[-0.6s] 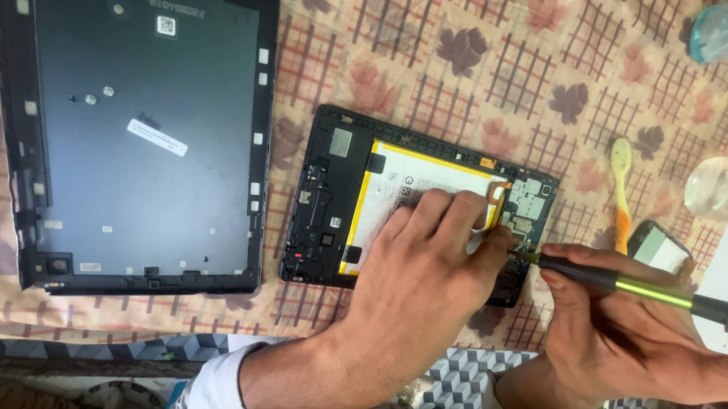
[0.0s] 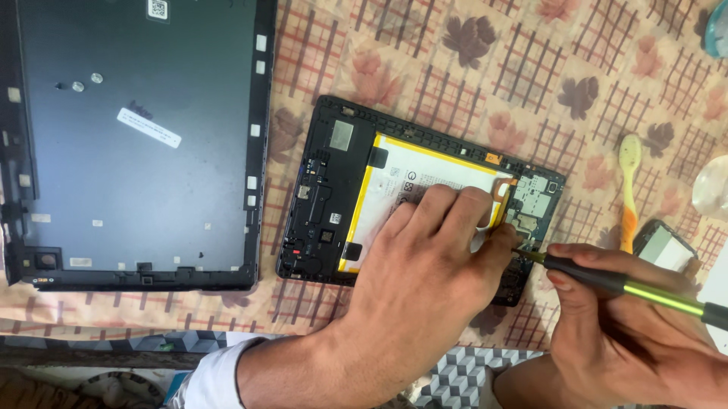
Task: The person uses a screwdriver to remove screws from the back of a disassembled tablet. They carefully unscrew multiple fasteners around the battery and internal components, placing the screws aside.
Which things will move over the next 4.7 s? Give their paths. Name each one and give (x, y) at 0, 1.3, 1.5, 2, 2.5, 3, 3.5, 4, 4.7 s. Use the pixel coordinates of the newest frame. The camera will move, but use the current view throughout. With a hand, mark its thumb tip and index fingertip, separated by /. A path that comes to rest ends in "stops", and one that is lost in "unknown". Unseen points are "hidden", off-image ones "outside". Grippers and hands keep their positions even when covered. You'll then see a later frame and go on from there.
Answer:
green and black screwdriver: (637, 289) (625, 260) (606, 299) (591, 284) (627, 286) (611, 308) (606, 317) (653, 301) (627, 301)
left hand: (479, 269)/(496, 230) (485, 259)/(490, 222) (488, 254)/(488, 221) (467, 269)/(490, 230) (16, 301)/outside (13, 103)/(33, 78) outside (513, 246)/(518, 218) (478, 289)/(547, 261)
right hand: (566, 280)/(593, 277) (574, 280)/(586, 273) (548, 245)/(555, 248) (545, 273)/(606, 288) (560, 284)/(634, 284) (583, 314)/(675, 321) (586, 328)/(661, 323) (647, 315)/(697, 305) (600, 293)/(703, 320)

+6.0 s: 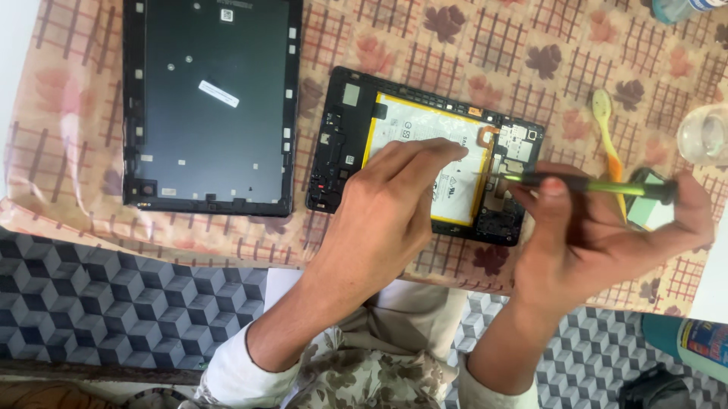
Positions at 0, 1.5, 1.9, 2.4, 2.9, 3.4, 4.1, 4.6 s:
green and black screwdriver: (585, 185) (577, 187) (643, 240) (620, 257) (628, 234) (627, 211) (632, 197) (625, 178)
left hand: (419, 189)/(454, 150) (425, 193)/(455, 154) (442, 199)/(464, 161) (478, 241)/(487, 173) (487, 233)/(504, 187) (479, 231)/(492, 183) (465, 237)/(497, 184) (463, 232)/(485, 186)
right hand: (566, 178)/(676, 189) (552, 189)/(656, 191) (611, 241)/outside (603, 257)/(691, 258) (610, 231)/(692, 234) (614, 213)/(701, 219) (614, 194)/(708, 201) (597, 175)/(707, 175)

